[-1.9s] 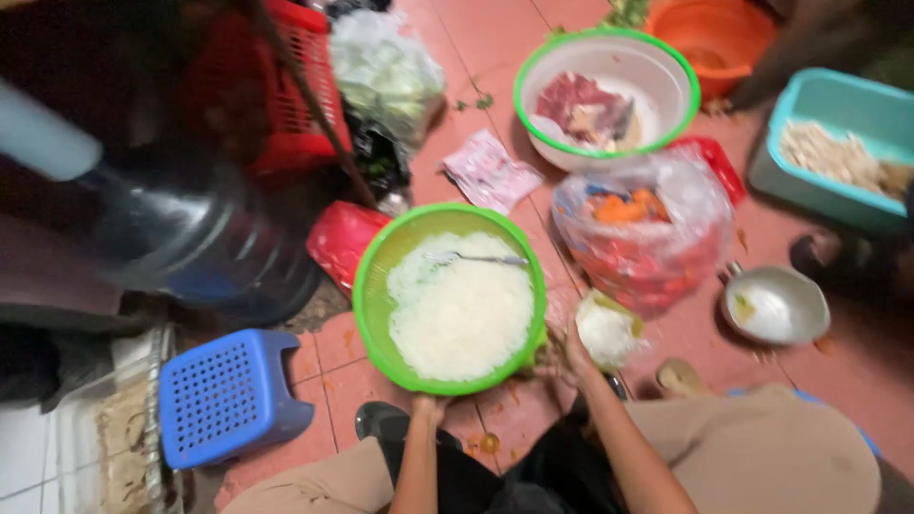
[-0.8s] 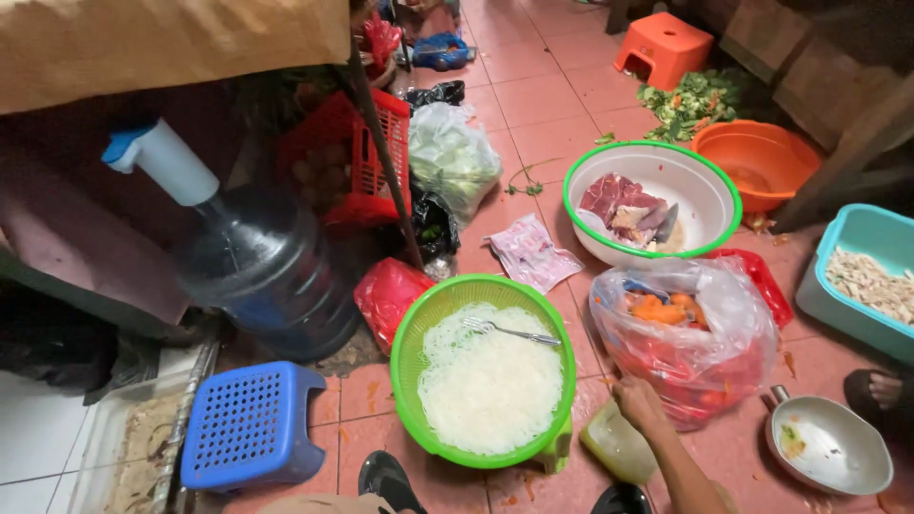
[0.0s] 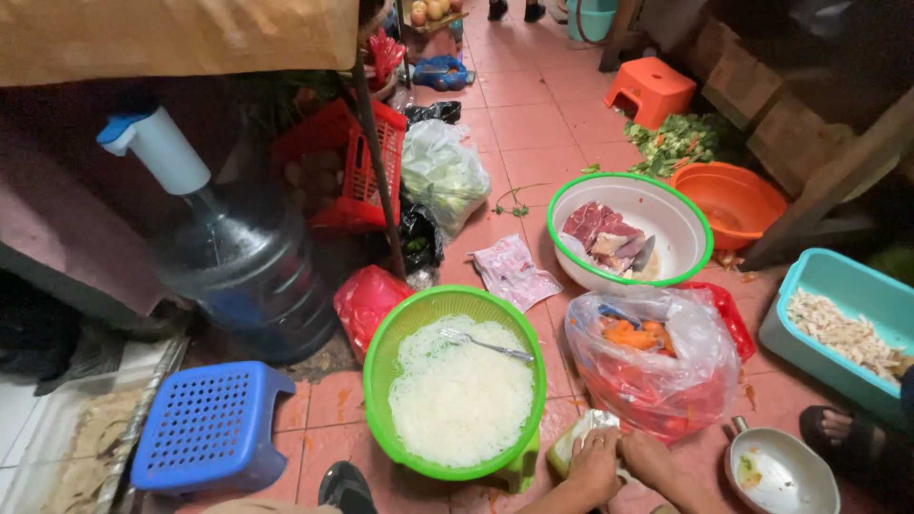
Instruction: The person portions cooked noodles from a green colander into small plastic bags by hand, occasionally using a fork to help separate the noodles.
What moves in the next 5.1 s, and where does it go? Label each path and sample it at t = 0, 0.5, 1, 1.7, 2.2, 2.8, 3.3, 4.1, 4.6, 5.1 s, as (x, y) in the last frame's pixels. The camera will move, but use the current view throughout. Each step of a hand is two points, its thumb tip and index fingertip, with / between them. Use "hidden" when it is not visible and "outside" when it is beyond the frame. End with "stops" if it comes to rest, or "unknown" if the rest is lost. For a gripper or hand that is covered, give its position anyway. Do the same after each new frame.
yellow-green tub of plastic bags: (583, 445) (598, 465) stops
small clear plastic bag: hidden (672, 398) (498, 445) (419, 423) (431, 445) (435, 423) (444, 446) (411, 368) (417, 379) (416, 375)
left hand: (615, 471)/(610, 433) (628, 435)/(631, 435) (507, 463)/(499, 431) (418, 450)/(410, 448) (440, 451)/(431, 438) (416, 437)/(413, 411) (425, 435)/(409, 384) (367, 364)/(363, 343) (356, 358)/(382, 337) (355, 368)/(386, 343)
right hand: (623, 451)/(620, 453) (728, 378)/(725, 384) (523, 431)/(529, 422) (431, 445)/(434, 437) (434, 471)/(431, 433) (465, 433)/(466, 424) (466, 410)/(462, 404) (489, 380)/(482, 367) (489, 418)/(485, 366) (477, 425)/(477, 393)

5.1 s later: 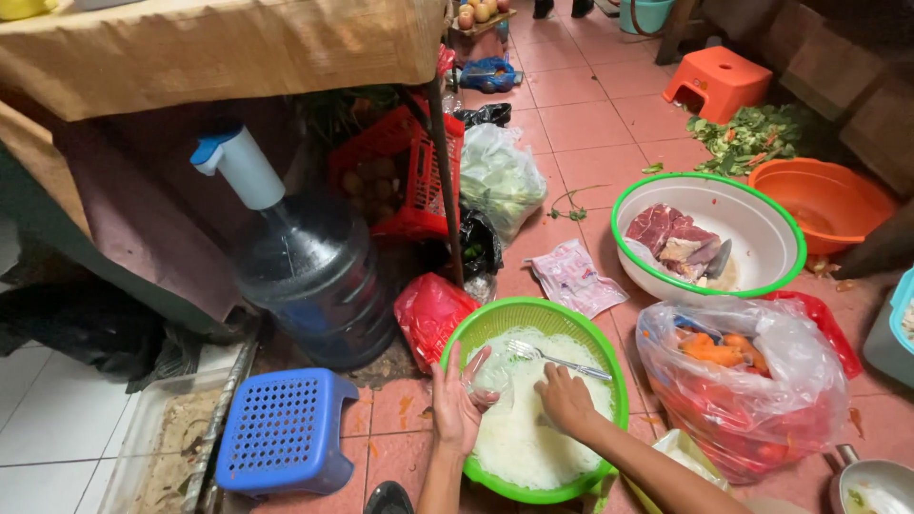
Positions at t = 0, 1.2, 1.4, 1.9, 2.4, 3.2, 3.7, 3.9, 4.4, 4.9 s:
small clear plastic bag: (490, 374) (491, 373) (504, 373) (523, 371) (530, 371) (519, 368) (520, 372) (524, 374) (525, 379) (513, 366)
handful of white noodles: hidden (561, 378) (571, 350) (575, 302) (564, 317) (522, 347) (523, 363) (529, 369) (541, 373) (520, 365)
left hand: (433, 366)/(458, 343) (439, 358)/(467, 339) (451, 360)/(480, 341) (463, 366)/(492, 334) (466, 366)/(496, 333) (455, 366)/(485, 331) (465, 364)/(490, 334) (468, 364)/(494, 335) (458, 371)/(495, 344) (438, 365)/(482, 335)
right hand: (543, 427)/(542, 395) (567, 371)/(552, 356) (577, 343)/(558, 323) (596, 291)/(573, 275) (572, 305)/(552, 289) (536, 352)/(527, 331) (540, 372)/(529, 352) (546, 377)/(537, 371) (549, 344)/(548, 334) (541, 387)/(526, 339)

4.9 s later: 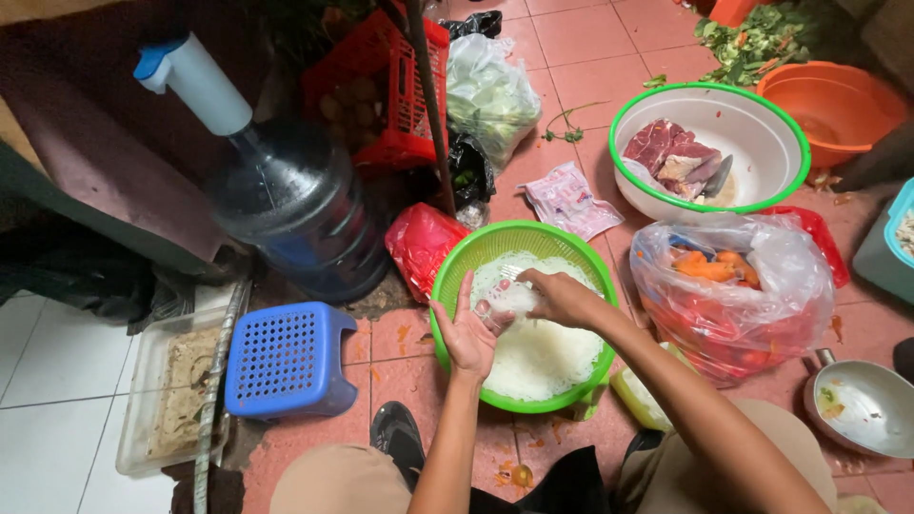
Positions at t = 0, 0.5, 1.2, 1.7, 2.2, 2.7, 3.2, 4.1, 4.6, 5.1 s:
pinch of white noodle strands: hidden hidden (555, 290) (554, 280) (517, 266) (510, 294) hidden hidden hidden hidden
left hand: (425, 303)/(470, 272) (440, 296)/(483, 269) (482, 302)/(484, 269) (436, 298)/(471, 270) (433, 302)/(474, 271) (425, 304)/(468, 270) (417, 302)/(462, 273) (433, 302)/(456, 274) stops
right hand: (530, 321)/(515, 274) (535, 298)/(520, 274) (554, 281)/(544, 262) (561, 270)/(548, 262) (535, 254)/(518, 250) (524, 279)/(511, 275) (549, 281)/(525, 260) (546, 236)/(540, 223) (510, 289)/(510, 284) (511, 284)/(509, 277)

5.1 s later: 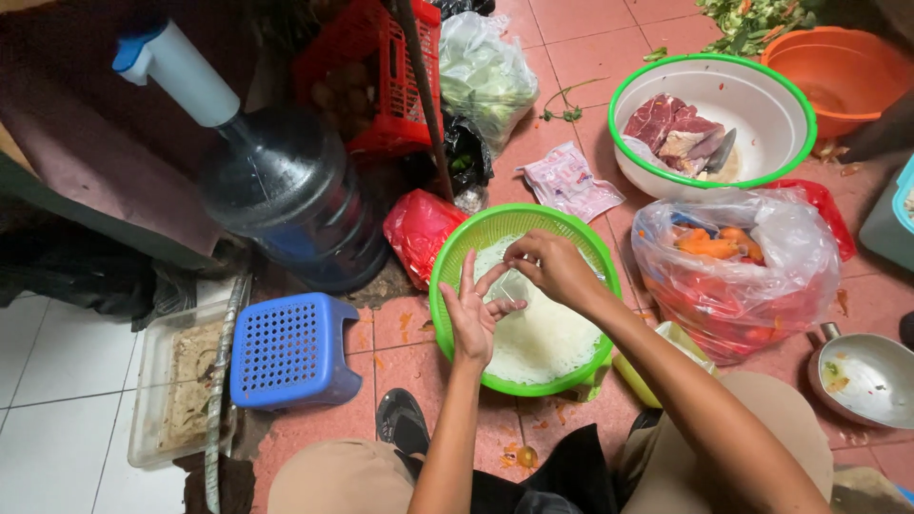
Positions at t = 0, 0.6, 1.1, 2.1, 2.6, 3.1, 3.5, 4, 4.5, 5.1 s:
small clear plastic bag: (507, 286) (521, 307) (537, 308) (647, 207) (753, 294) (750, 320) (684, 334) hidden hidden hidden
small clear plastic bag: hidden hidden hidden hidden hidden (658, 332) (580, 279) (592, 339) (529, 338) (507, 351)
left hand: (434, 285)/(469, 252) (481, 283)/(498, 260) (521, 312)/(508, 266) (520, 278)/(514, 254) (627, 355)/(636, 338) (638, 356)/(645, 345) (567, 296)/(562, 292) (571, 339)/(556, 280) (476, 347)/(453, 325) (510, 357)/(502, 361)
right hand: (513, 268)/(511, 260) (522, 273)/(517, 277) (542, 293)/(530, 279) (687, 191)/(684, 185) (803, 264)/(804, 264) (801, 303)/(791, 298) (716, 338)/(716, 340) (624, 286)/(598, 288) (526, 296)/(544, 300) (507, 371)/(511, 344)

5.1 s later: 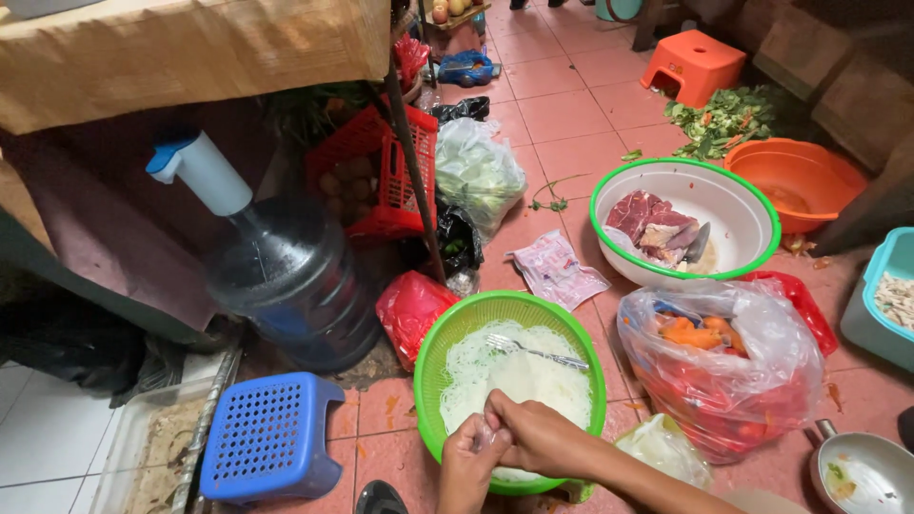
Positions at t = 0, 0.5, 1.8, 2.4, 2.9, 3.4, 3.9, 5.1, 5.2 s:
small clear plastic bag: (500, 428) (493, 388) (500, 428) (498, 387) (426, 347) (430, 363) (443, 353) (455, 371) (456, 370)
left hand: (504, 435)/(496, 439) (468, 420)/(457, 399) (480, 421)/(440, 377) (494, 364)/(483, 324) (407, 347)/(386, 324) (401, 358)/(381, 336) (411, 354)/(393, 331) (407, 360)/(421, 340) (410, 361)/(424, 341)
right hand: (500, 450)/(503, 421) (527, 409)/(517, 390) (511, 380)/(505, 367) (478, 403)/(503, 391) (506, 363)/(499, 354) (483, 405)/(480, 409) (520, 403)/(514, 379) (531, 367)/(519, 346) (533, 355)/(522, 334)

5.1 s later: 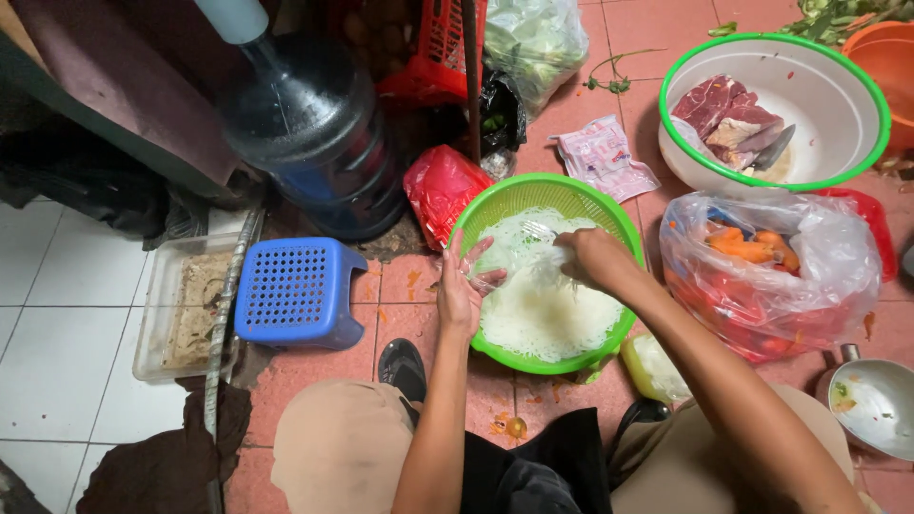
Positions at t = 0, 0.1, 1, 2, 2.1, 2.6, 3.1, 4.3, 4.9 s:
small clear plastic bag: (490, 267) (491, 267) (501, 272) (520, 275) (523, 276) (521, 275) (518, 272) (512, 257) (601, 252)
handful of white noodles: (553, 267) (559, 258) (566, 261) (578, 219) (567, 223) (532, 258) (519, 269) hidden hidden
left hand: (442, 251)/(456, 232) (444, 252)/(459, 233) (449, 254)/(468, 236) (458, 261)/(485, 237) (458, 264)/(486, 237) (451, 267)/(481, 234) (458, 266)/(482, 232) (427, 255)/(474, 224) (603, 291)/(565, 241)
right hand: (570, 273)/(561, 250) (577, 261)/(568, 237) (565, 270)/(561, 259) (580, 226)/(571, 206) (571, 231)/(559, 209) (538, 257)/(535, 236) (536, 271)/(530, 270) (536, 270)/(534, 241) (611, 225)/(614, 215)

